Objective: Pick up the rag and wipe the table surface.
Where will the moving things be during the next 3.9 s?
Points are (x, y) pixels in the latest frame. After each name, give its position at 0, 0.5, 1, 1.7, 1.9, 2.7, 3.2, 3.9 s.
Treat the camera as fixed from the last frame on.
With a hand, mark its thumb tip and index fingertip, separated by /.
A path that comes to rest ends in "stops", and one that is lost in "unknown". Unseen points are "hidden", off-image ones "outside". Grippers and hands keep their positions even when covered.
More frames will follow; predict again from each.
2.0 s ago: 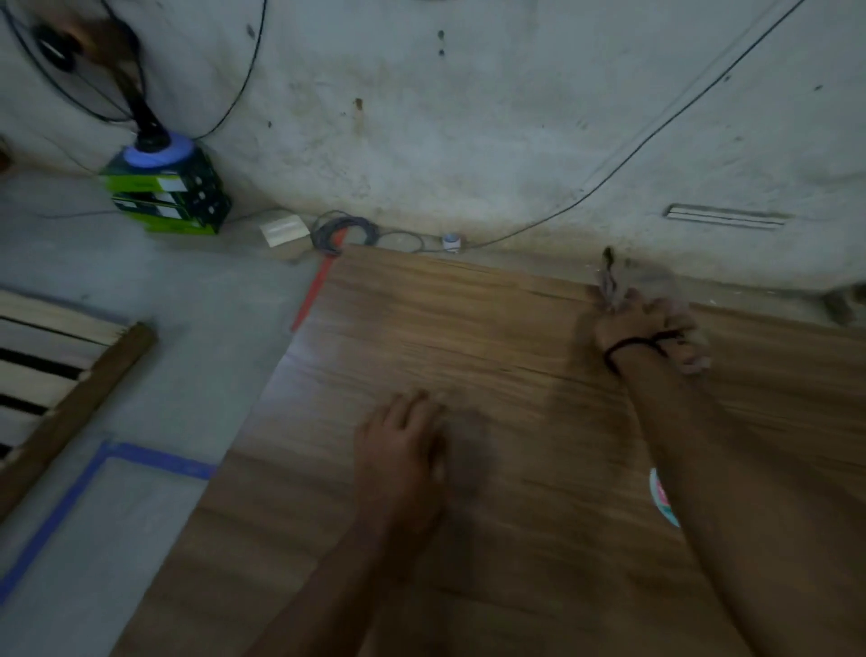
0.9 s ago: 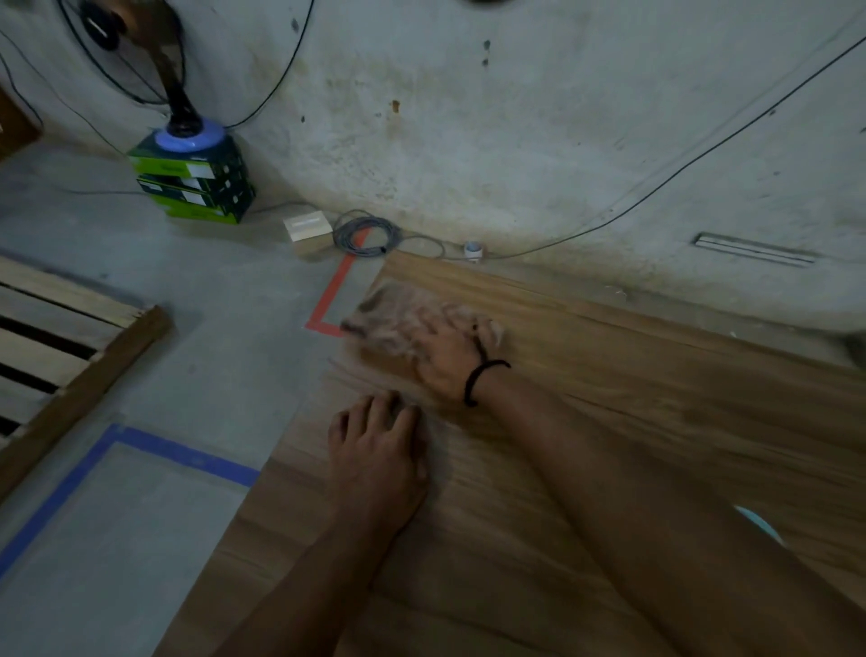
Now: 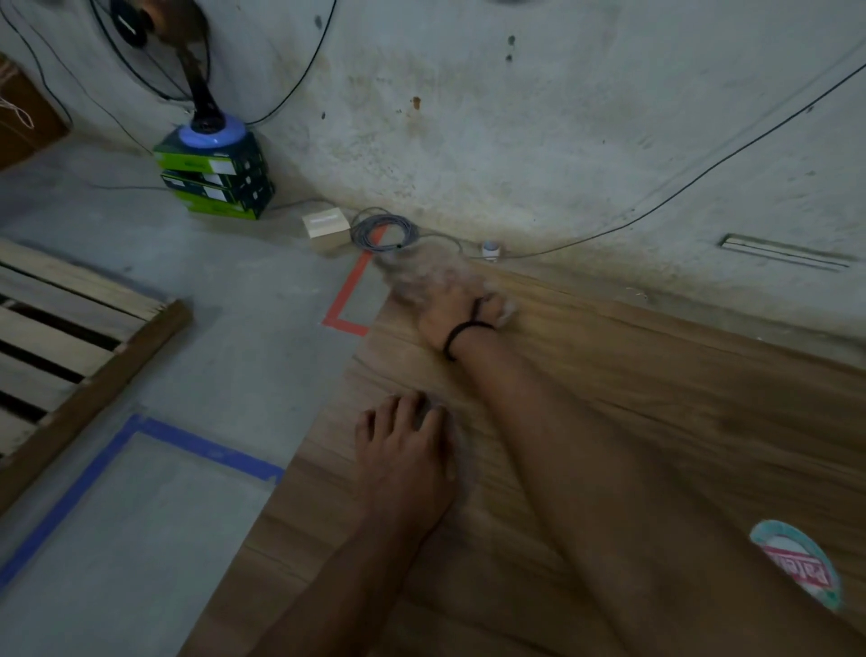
pinkish-beige rag: (440, 278) (600, 295) (427, 291) (425, 325) (366, 399) (428, 336) (434, 430) (527, 360)
left hand: (445, 441)/(437, 421) (445, 443)/(439, 420) (444, 438)/(436, 421) (339, 555)/(339, 517) (337, 563)/(339, 529) (336, 567)/(337, 524) (337, 562)/(338, 524) (341, 568)/(337, 526)
right hand: (412, 298)/(435, 277) (552, 301)/(568, 291) (416, 316)/(415, 286) (410, 357)/(406, 323) (364, 437)/(348, 393) (416, 364)/(417, 339) (430, 464)/(412, 419) (512, 392)/(508, 357)

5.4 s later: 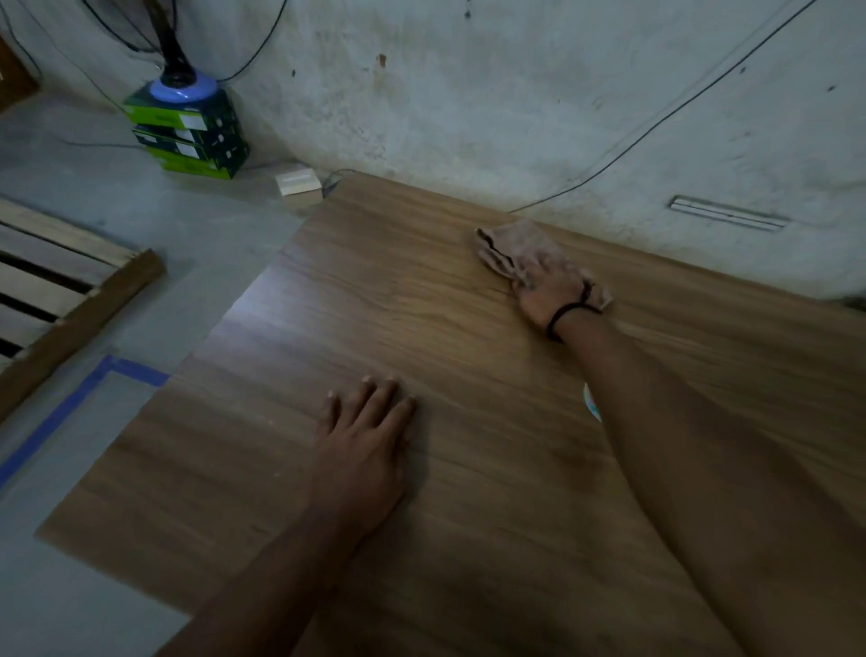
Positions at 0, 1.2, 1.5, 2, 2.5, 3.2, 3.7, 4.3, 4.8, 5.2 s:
pinkish-beige rag: (534, 260) (606, 304) (536, 344) (675, 348) (679, 364) (795, 369) (588, 343) (705, 458) (664, 535) (770, 497)
left hand: (405, 434)/(407, 403) (406, 439)/(407, 404) (410, 441)/(408, 403) (405, 439)/(408, 404) (408, 441)/(406, 401) (563, 498)/(554, 488) (563, 508)/(550, 480) (571, 504)/(549, 477) (564, 516)/(546, 478) (572, 506)/(550, 483)
right hand: (512, 277)/(521, 262) (575, 325)/(579, 301) (517, 378)/(520, 343) (630, 370)/(643, 343) (651, 388)/(653, 357) (756, 377)/(767, 355) (559, 383)/(558, 344) (686, 497)/(677, 445) (644, 606)/(636, 532) (736, 532)/(734, 480)

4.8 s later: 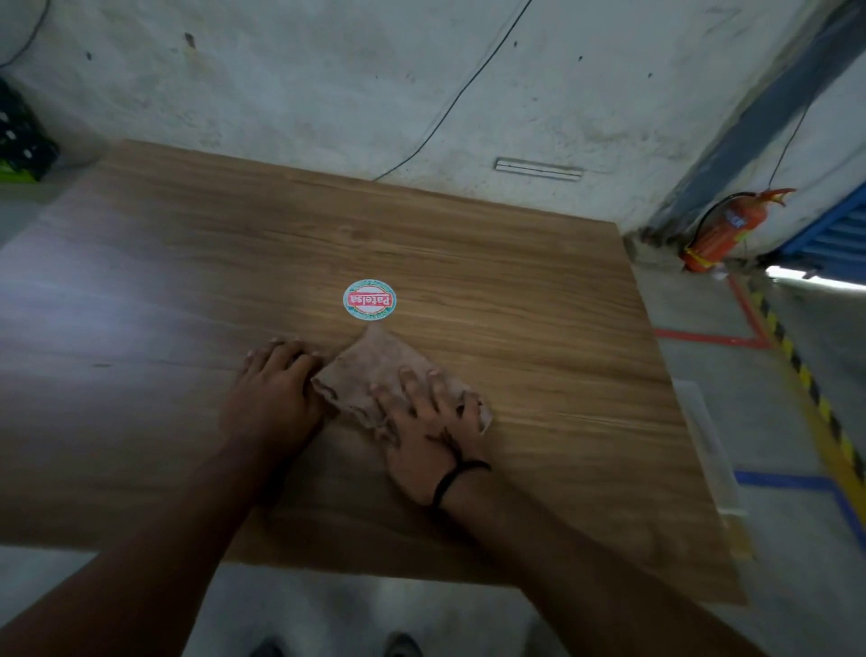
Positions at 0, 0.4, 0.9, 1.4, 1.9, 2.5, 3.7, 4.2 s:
pinkish-beige rag: (392, 382) (473, 342) (475, 357) (498, 442) (299, 482) (252, 416) (156, 412) (103, 387)
left hand: (316, 387)/(312, 368) (317, 375)/(314, 370) (310, 374)/(311, 365) (97, 462)/(121, 432) (55, 489)/(74, 460) (59, 490)/(78, 465) (67, 498)/(79, 473) (70, 502)/(83, 468)
right hand: (379, 435)/(374, 386) (449, 371)/(457, 338) (448, 387)/(458, 352) (462, 475)/(478, 429) (257, 539)/(294, 471) (217, 459)/(244, 409) (128, 474)/(139, 413) (73, 428)/(87, 381)

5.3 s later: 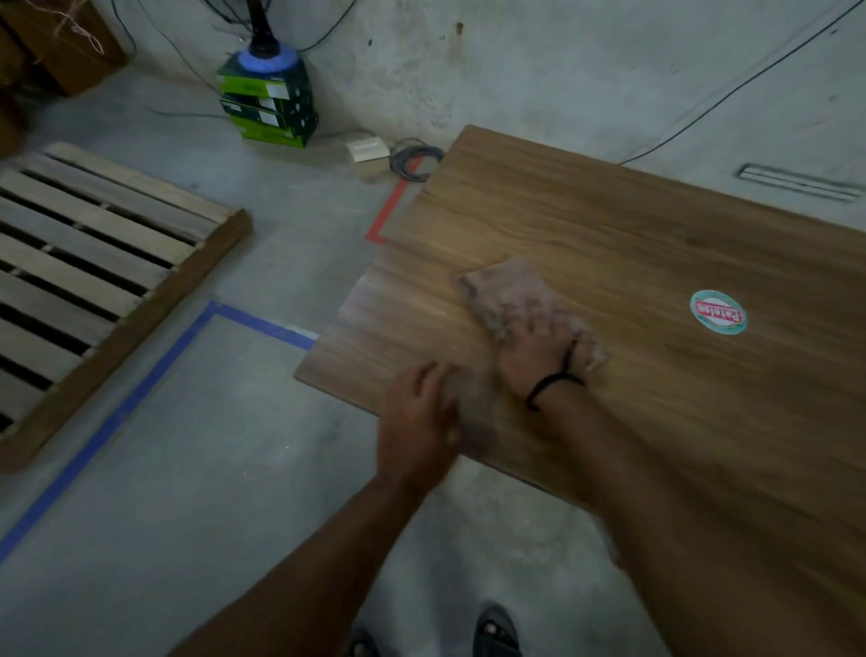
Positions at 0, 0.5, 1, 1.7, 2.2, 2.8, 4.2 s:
pinkish-beige rag: (525, 309) (528, 286) (445, 266) (398, 331) (419, 350) (500, 384) (641, 432)
left hand: (452, 409)/(446, 372) (358, 395)/(326, 358) (364, 396)/(329, 361) (351, 397)/(326, 365) (351, 397)/(325, 373) (425, 383)/(422, 341) (424, 384)/(420, 351)
right hand: (497, 334)/(506, 306) (497, 306)/(513, 283) (411, 288)/(429, 263) (389, 366)/(382, 322) (403, 383)/(408, 340) (477, 421)/(484, 374) (612, 456)/(619, 428)

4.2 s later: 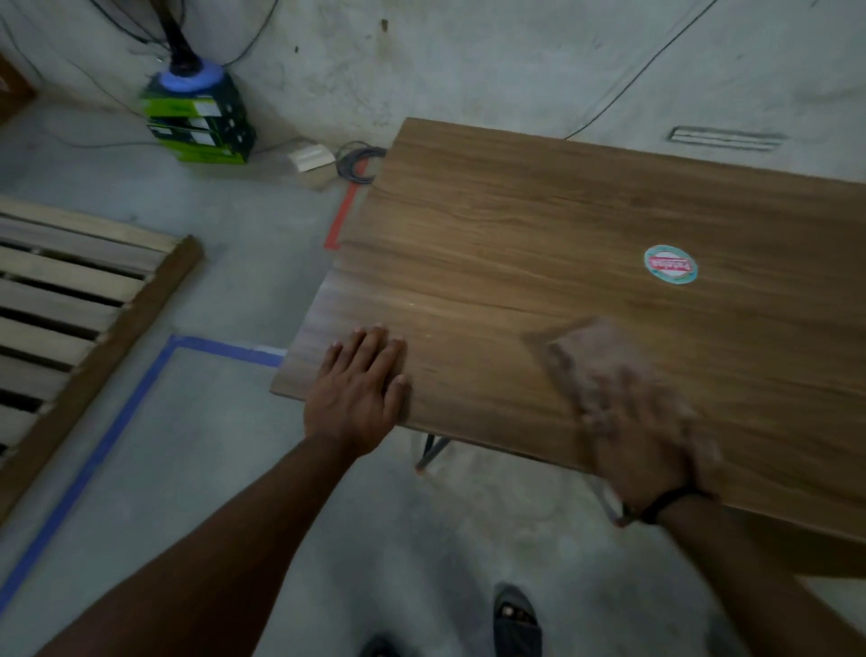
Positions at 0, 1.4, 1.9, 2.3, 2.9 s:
pinkish-beige rag: (616, 386) (382, 276) (389, 288) (391, 350) (355, 291)
left hand: (401, 375)/(392, 343) (528, 444)/(517, 401) (528, 448)/(516, 401) (528, 446)/(517, 407) (528, 445)/(517, 416)
right hand: (592, 413)/(595, 386) (362, 313)/(360, 282) (372, 318)/(369, 286) (397, 393)/(371, 351) (340, 326)/(337, 290)

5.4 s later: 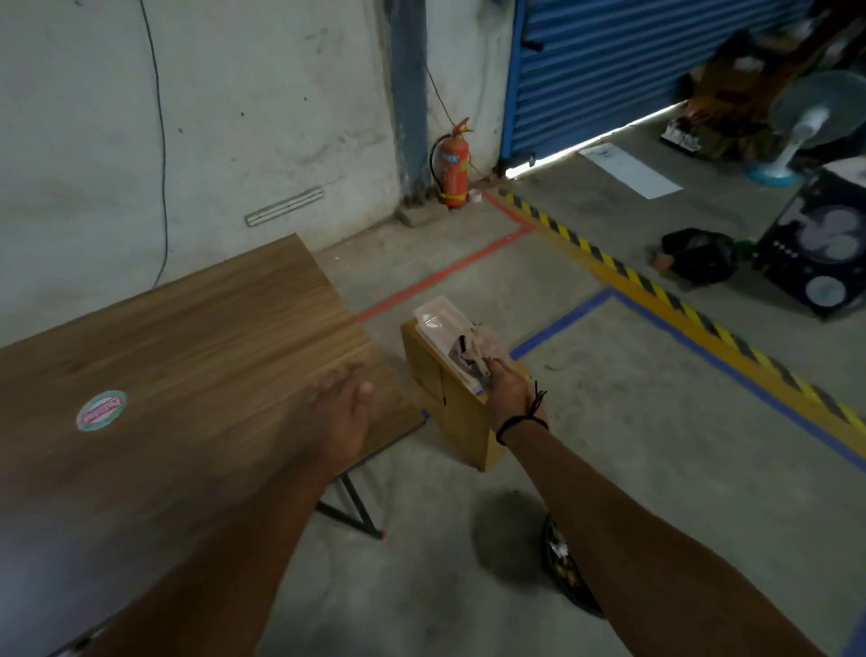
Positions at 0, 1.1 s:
pinkish-beige rag: (487, 359) (448, 314)
left hand: (368, 377)/(363, 359) (398, 307)/(388, 294)
right hand: (489, 374)/(485, 358) (455, 320)/(452, 321)

